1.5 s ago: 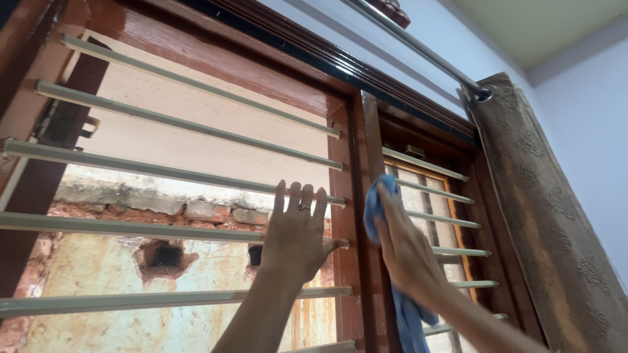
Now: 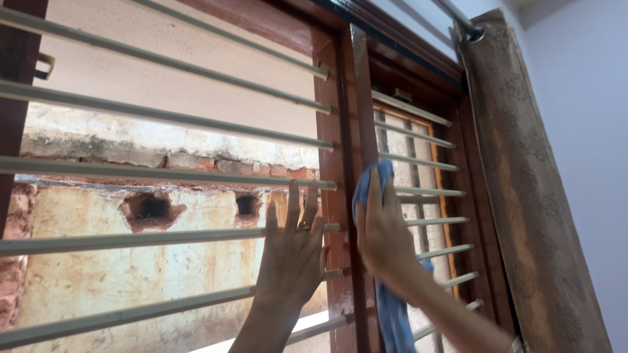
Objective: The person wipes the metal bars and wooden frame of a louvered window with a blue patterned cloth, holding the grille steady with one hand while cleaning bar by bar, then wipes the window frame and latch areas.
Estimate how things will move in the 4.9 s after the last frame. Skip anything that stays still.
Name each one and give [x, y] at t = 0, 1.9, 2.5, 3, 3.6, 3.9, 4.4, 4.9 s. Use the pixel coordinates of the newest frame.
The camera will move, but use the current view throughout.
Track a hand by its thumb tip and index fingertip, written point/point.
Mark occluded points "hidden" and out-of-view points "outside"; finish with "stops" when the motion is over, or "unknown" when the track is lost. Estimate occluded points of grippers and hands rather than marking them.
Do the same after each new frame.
blue patterned cloth: [373, 186] hidden [381, 288] [380, 257] [388, 313] outside outside outside
right hand: [356, 197]/[375, 161] [363, 252]/[383, 217] [365, 321]/[381, 282] [365, 294]/[382, 257] outside/[389, 314] outside outside outside

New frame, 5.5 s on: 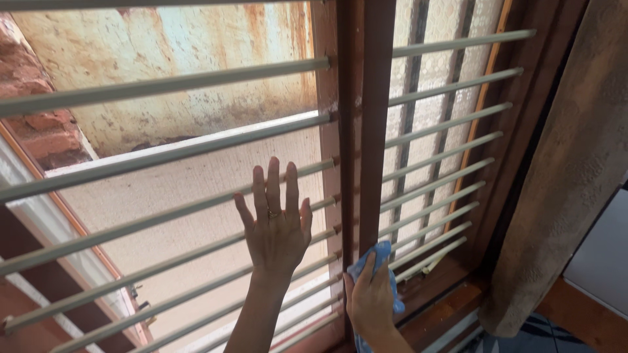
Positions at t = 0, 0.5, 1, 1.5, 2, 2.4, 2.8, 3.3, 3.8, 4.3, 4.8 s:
blue patterned cloth: [373, 263] [382, 254] [384, 268] [373, 312] [388, 296] [386, 330] [379, 330] outside outside outside outside
left hand: [307, 204]/[291, 174] [315, 264]/[296, 238] [314, 264]/[296, 241] [316, 262]/[298, 239] [323, 315]/[315, 281] [315, 325]/[315, 285] [317, 322]/[315, 284] [315, 323]/[316, 283] [323, 326]/[316, 284] [319, 327]/[318, 283] [315, 328]/[317, 286]
right hand: [344, 270]/[376, 246] [344, 258]/[380, 235] [345, 266]/[384, 243] [346, 322]/[381, 299] [345, 295]/[379, 273] [361, 331]/[385, 300] [360, 342]/[366, 328] outside/[377, 337] outside/[373, 340] outside/[382, 339] [371, 335]/[375, 315]

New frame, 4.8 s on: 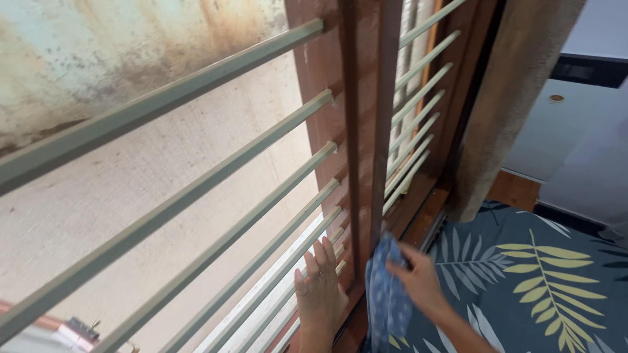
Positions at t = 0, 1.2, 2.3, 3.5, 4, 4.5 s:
blue patterned cloth: [387, 289] [358, 175] outside outside outside outside
left hand: [329, 278]/[322, 239] [331, 276]/[294, 236] unknown
right hand: [385, 263]/[382, 245] [367, 191]/[354, 159] outside unknown

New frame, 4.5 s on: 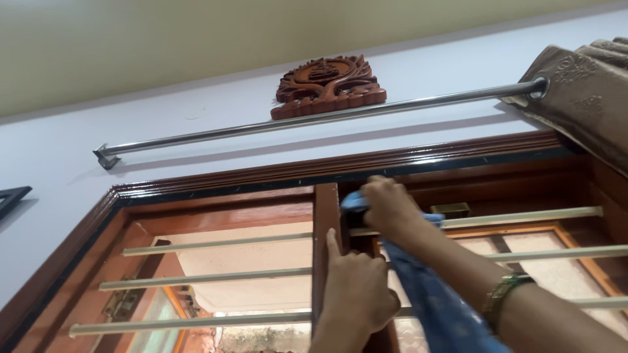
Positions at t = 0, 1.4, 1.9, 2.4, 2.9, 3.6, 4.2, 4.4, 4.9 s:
blue patterned cloth: [427, 279] [440, 285] [599, 254] [516, 261] [486, 269] [552, 263] [584, 260] [521, 279] outside
left hand: [384, 292]/[371, 289] [383, 291]/[376, 269] [379, 289]/[373, 274] [381, 291]/[375, 272] [383, 290]/[377, 274] [380, 292]/[375, 268] stops
right hand: [381, 206]/[376, 204] [389, 210]/[376, 203] [533, 203]/[487, 182] [431, 202]/[405, 190] [417, 206]/[395, 204] [469, 200]/[444, 197] [515, 196]/[514, 197] [451, 198]/[445, 191] [567, 204]/[567, 204]

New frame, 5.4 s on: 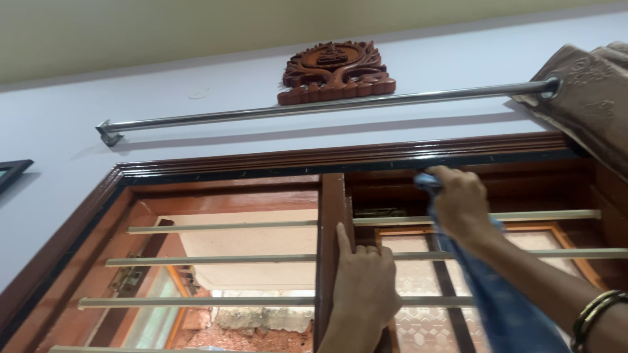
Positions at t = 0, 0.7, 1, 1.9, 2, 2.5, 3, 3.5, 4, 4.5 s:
blue patterned cloth: [486, 279] [431, 306] [425, 301] [391, 302] [388, 301] [430, 346] [453, 352] outside outside [429, 335]
left hand: [380, 285]/[373, 261] [394, 292]/[376, 256] [385, 286]/[377, 276] [356, 264]/[367, 254] [354, 264]/[364, 249] [352, 305]/[351, 242] [355, 311]/[348, 239] [367, 301]/[352, 242] [372, 309]/[358, 254] [358, 314]/[348, 258]
right hand: [442, 187]/[428, 176] [368, 212]/[364, 189] [370, 220]/[351, 190] [350, 228]/[345, 194] [352, 228]/[351, 212] [376, 280]/[355, 224] [390, 275]/[371, 238] [376, 279]/[374, 247] [367, 277]/[367, 244] [380, 273]/[357, 225]

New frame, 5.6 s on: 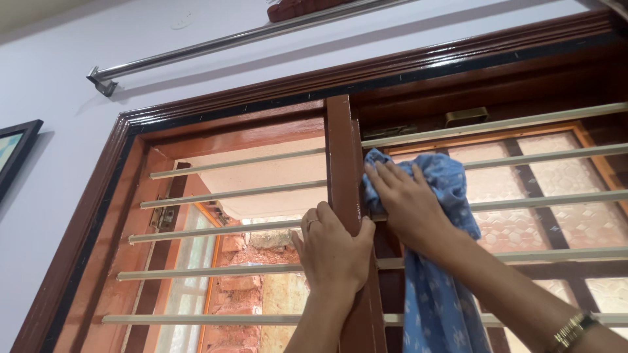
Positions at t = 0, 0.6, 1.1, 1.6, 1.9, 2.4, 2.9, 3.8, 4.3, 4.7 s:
blue patterned cloth: [437, 270] [421, 280] [431, 281] [437, 306] [429, 302] [454, 346] [456, 341] [461, 338] [455, 332] [462, 338]
left hand: [367, 222]/[330, 214] [369, 247]/[320, 214] [368, 247]/[321, 218] [369, 254]/[338, 263] [368, 253]/[335, 263] [376, 284]/[333, 261] [377, 301]/[335, 253] [380, 296]/[334, 257] [380, 295]/[338, 252] [370, 331]/[322, 251]
right hand: [397, 203]/[373, 165] [387, 222]/[374, 190] [396, 242]/[371, 187] [402, 256]/[372, 200] [387, 237]/[373, 187] [407, 267]/[377, 224] [401, 275]/[380, 234] [421, 282]/[393, 257] [411, 276]/[375, 224] [405, 278]/[381, 235]

